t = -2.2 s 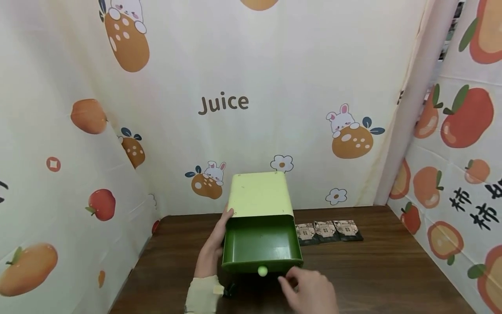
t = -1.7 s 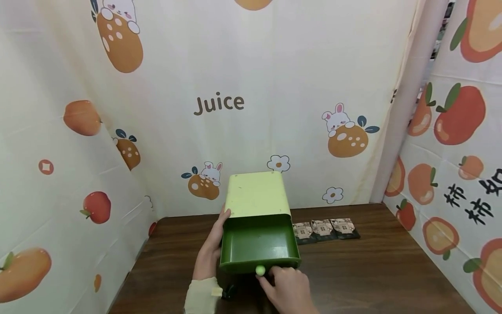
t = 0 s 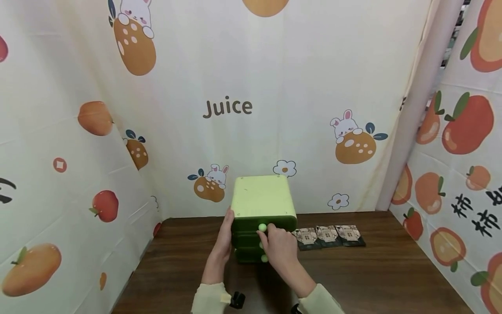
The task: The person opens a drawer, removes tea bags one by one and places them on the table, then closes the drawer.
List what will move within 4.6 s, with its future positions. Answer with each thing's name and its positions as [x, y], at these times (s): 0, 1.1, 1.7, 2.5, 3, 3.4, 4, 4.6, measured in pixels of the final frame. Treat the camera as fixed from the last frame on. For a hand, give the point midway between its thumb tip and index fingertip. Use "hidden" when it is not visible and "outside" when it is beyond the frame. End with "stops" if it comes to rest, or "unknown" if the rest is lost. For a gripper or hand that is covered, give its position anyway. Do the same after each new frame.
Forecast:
green drawer with round knob: [253, 242] [263, 242] [263, 249] [264, 254] [264, 250] stops
right hand: [263, 239] [265, 254] [265, 270] [264, 286] [264, 296] [267, 261] [260, 261] [270, 254]

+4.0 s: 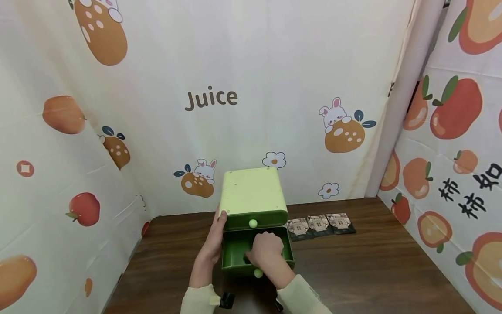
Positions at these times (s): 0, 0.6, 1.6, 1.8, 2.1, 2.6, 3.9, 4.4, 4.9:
red tea bag packet: hidden hidden hidden hidden [308, 243] [302, 256] [303, 251] [307, 252] [307, 252]
right hand: [253, 258] [262, 250] [300, 243] [309, 246] [311, 251] [306, 256] [300, 262] [300, 276] [266, 300]

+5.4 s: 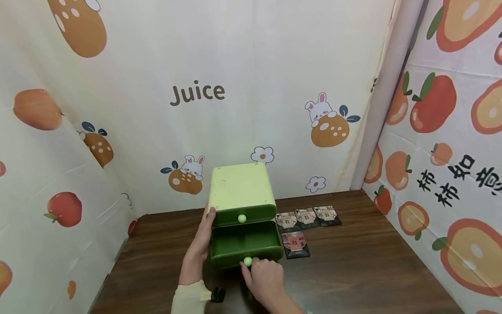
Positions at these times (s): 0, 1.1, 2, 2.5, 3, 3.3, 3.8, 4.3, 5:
green drawer with round knob: [246, 245] [244, 233] stops
green drawer with round knob: hidden [233, 248] [243, 244] [245, 248] [246, 258] stops
right hand: [247, 273] [245, 247] [245, 255] [247, 264] [248, 288] [249, 295] [247, 302] [243, 262] [244, 256]

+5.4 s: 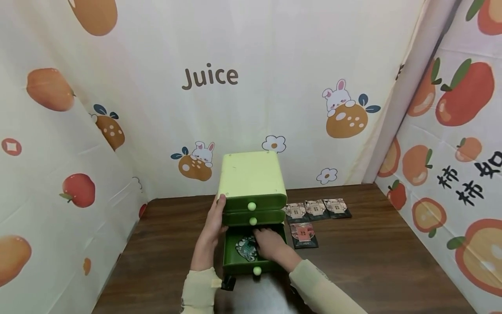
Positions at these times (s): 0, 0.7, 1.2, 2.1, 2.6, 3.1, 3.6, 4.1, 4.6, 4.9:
green tea bag packet: hidden hidden [263, 229] [274, 242] [297, 245] [310, 262] stops
right hand: [253, 242] [262, 248] [261, 240] [269, 243] [302, 248] [310, 265] [307, 272] [305, 275] stops

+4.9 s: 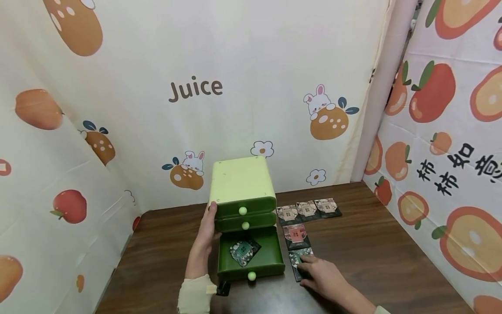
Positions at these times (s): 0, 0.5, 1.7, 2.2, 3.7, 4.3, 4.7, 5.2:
green tea bag packet: [245, 251] [245, 251] [245, 246] [249, 246] [312, 243] [321, 249] [324, 252] [325, 252]
right hand: [299, 277] [296, 274] [248, 251] [251, 245] [314, 247] [326, 250] [326, 262] [328, 264]

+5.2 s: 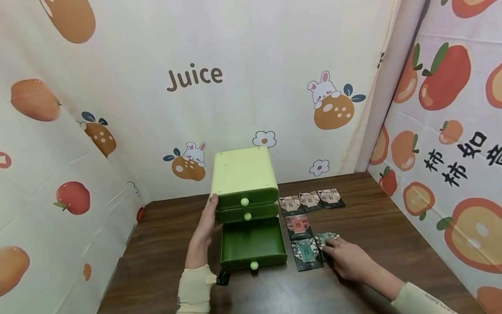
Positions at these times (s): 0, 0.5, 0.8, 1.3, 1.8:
right hand: [330, 256] [316, 267] [277, 289] [256, 275] unknown

